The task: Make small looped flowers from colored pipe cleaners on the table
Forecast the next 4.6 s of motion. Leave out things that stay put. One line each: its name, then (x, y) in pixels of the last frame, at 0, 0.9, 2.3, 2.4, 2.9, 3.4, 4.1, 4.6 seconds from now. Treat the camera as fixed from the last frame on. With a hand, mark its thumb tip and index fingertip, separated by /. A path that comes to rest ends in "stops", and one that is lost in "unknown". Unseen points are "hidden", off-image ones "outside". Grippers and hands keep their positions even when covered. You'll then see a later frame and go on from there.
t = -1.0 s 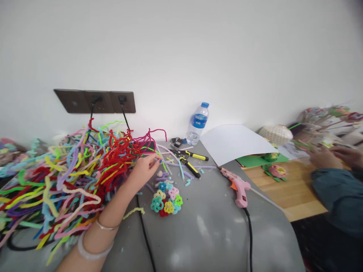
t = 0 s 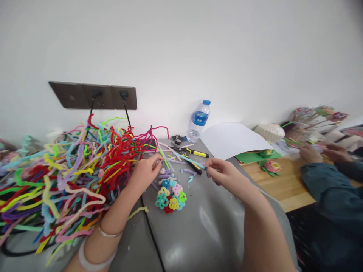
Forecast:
light blue pipe cleaner: (194, 162) (182, 161) (191, 162) (191, 158) (177, 149) stops
left hand: (160, 162)/(163, 162) (163, 162)/(167, 158) (166, 163)/(170, 164) (167, 165)/(171, 167) (165, 163)/(165, 166) (165, 163)/(167, 166) stops
right hand: (204, 170)/(206, 173) (197, 164)/(192, 162) (195, 161)/(189, 161) (191, 158)/(186, 158) (176, 149)/(176, 149) stops

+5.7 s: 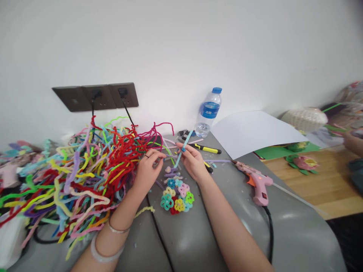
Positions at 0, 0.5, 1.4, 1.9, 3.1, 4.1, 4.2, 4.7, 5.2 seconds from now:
left hand: (160, 159)/(165, 159) (162, 162)/(168, 161) (164, 162)/(170, 162) (168, 165)/(171, 168) (161, 159)/(164, 158) (162, 159)/(165, 157) (161, 159)/(164, 155) (163, 159)/(166, 159) (168, 164)/(173, 162)

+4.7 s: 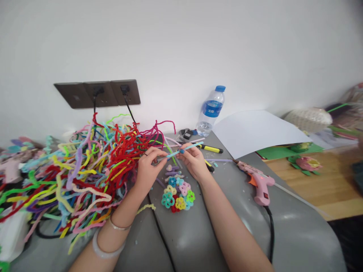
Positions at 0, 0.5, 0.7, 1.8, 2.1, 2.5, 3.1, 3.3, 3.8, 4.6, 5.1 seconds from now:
left hand: (165, 158)/(168, 157) (169, 162)/(174, 160) (171, 164)/(175, 163) (173, 167)/(172, 167) (168, 154)/(165, 156) (170, 155)/(166, 155) (172, 163)/(170, 158) (171, 161)/(168, 156) (169, 157)/(164, 151) (173, 161)/(168, 157) (176, 164)/(171, 162)
right hand: (182, 151)/(182, 149) (181, 150)/(181, 146) (181, 150)/(180, 145) (181, 152)/(180, 147) (183, 150)/(184, 145) (183, 150)/(185, 148) (183, 151)/(182, 147) (182, 153)/(181, 152) (181, 155)/(184, 156) (180, 156)/(182, 155) (179, 157)/(179, 155)

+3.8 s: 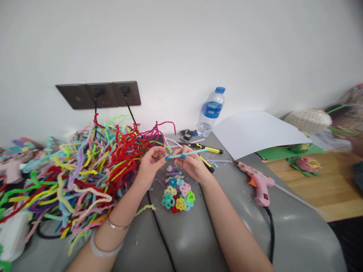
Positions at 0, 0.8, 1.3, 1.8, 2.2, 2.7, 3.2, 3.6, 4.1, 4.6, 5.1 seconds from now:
left hand: (170, 157)/(164, 152) (173, 161)/(168, 157) (176, 165)/(171, 163) (169, 161)/(170, 158) (173, 164)/(176, 160) (170, 157)/(168, 155) (173, 158)/(172, 160) (175, 160)/(173, 164) (176, 160)/(174, 165) (174, 159)/(173, 161) (176, 164)/(175, 168)
right hand: (181, 156)/(184, 157) (181, 157)/(182, 156) (179, 158)/(179, 156) (179, 156)/(182, 156) (178, 157)/(179, 156) (178, 158)/(180, 157) (177, 160)/(178, 159) stops

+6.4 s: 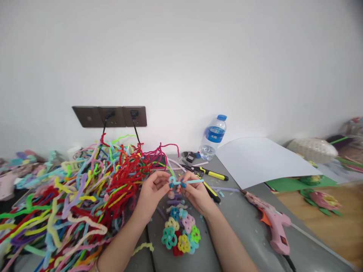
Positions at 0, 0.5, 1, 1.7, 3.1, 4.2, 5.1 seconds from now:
light blue pipe cleaner: (186, 183) (185, 186) (187, 180) (188, 181) (180, 176) (181, 178) (181, 180)
left hand: (174, 183)/(170, 178) (174, 183)/(168, 180) (173, 188)/(174, 182) (176, 191)/(180, 180) (165, 186)/(172, 186) (169, 183)/(172, 175) (168, 183)/(174, 179)

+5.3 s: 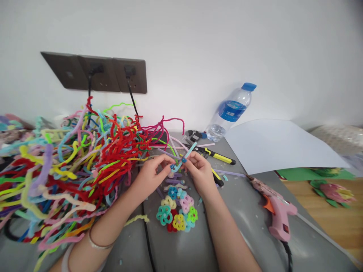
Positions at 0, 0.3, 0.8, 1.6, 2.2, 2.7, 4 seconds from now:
light blue pipe cleaner: (184, 158) (185, 159) (184, 160) (186, 160) (187, 160) (190, 158) (168, 180)
left hand: (170, 166)/(175, 165) (173, 176)/(180, 171) (172, 177)/(176, 176) (175, 177)/(179, 177) (178, 180)/(177, 181) (171, 169)/(175, 168) (165, 154)/(164, 153)
right hand: (181, 158)/(185, 162) (183, 158)/(186, 161) (183, 159)/(185, 162) (185, 158)/(187, 160) (185, 158)/(187, 160) (190, 157)/(191, 158) (196, 166)/(188, 162)

